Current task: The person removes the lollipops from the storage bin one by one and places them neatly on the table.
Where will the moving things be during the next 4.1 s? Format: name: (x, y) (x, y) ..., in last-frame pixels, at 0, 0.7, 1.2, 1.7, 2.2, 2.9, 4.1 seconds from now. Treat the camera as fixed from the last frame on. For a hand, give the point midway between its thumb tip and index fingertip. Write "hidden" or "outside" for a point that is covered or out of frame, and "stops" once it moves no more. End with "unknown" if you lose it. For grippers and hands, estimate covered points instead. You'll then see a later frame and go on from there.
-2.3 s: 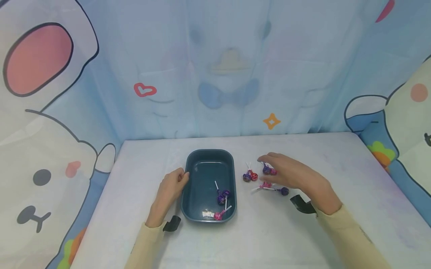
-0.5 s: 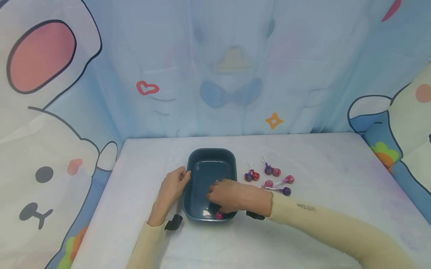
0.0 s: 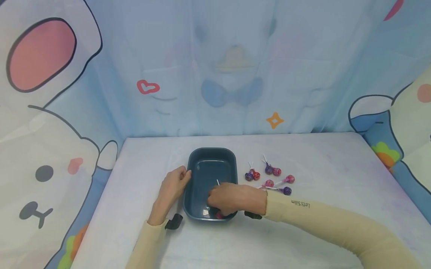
pink lollipop: (220, 215) (220, 215) (217, 212) (215, 200) (218, 196) (234, 187) (275, 183)
right hand: (229, 209) (228, 210) (226, 208) (224, 200) (228, 197) (243, 188) (281, 184)

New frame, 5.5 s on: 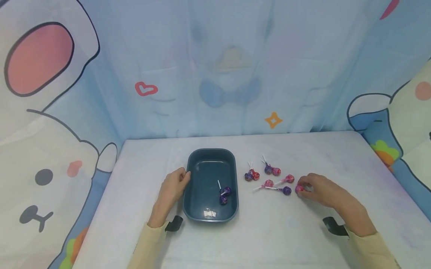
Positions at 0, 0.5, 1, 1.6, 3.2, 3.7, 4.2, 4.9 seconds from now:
right hand: (306, 190) (305, 183) (296, 176) (279, 176) (237, 186) (236, 189) (236, 188) (233, 185)

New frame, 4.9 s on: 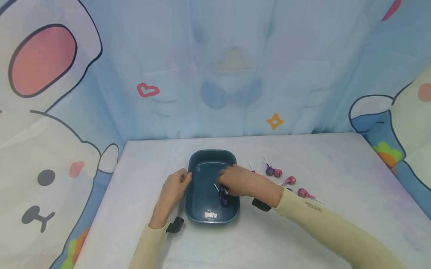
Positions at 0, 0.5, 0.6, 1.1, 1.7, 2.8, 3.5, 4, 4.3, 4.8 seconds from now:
purple lollipop: (223, 189) (228, 184) (229, 184) (244, 174) (264, 171) (292, 168) (292, 171) (287, 171) stops
right hand: (234, 186) (239, 184) (241, 184) (254, 177) (273, 174) (299, 171) (301, 172) (296, 165) (293, 161) (281, 159)

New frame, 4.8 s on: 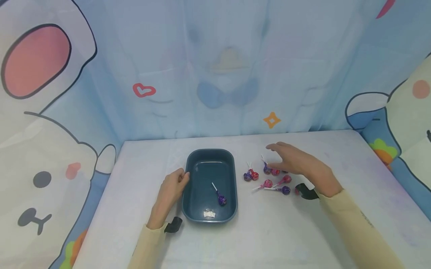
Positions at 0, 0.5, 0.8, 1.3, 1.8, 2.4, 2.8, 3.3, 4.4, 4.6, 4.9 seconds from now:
purple lollipop: (221, 199) (221, 199) (221, 199) (221, 199) (221, 199) (221, 199) (220, 197) (219, 195) (217, 193) stops
right hand: (278, 157) (264, 160) (256, 163) (246, 169) (237, 175) (230, 189) (231, 194) (232, 197) (228, 193) stops

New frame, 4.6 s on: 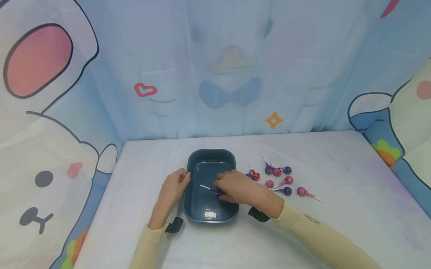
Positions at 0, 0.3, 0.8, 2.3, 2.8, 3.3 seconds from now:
purple lollipop: (218, 192) (220, 190) (224, 189) (263, 190) (268, 193) hidden
right hand: (230, 193) (232, 191) (236, 190) (273, 192) (277, 193) unknown

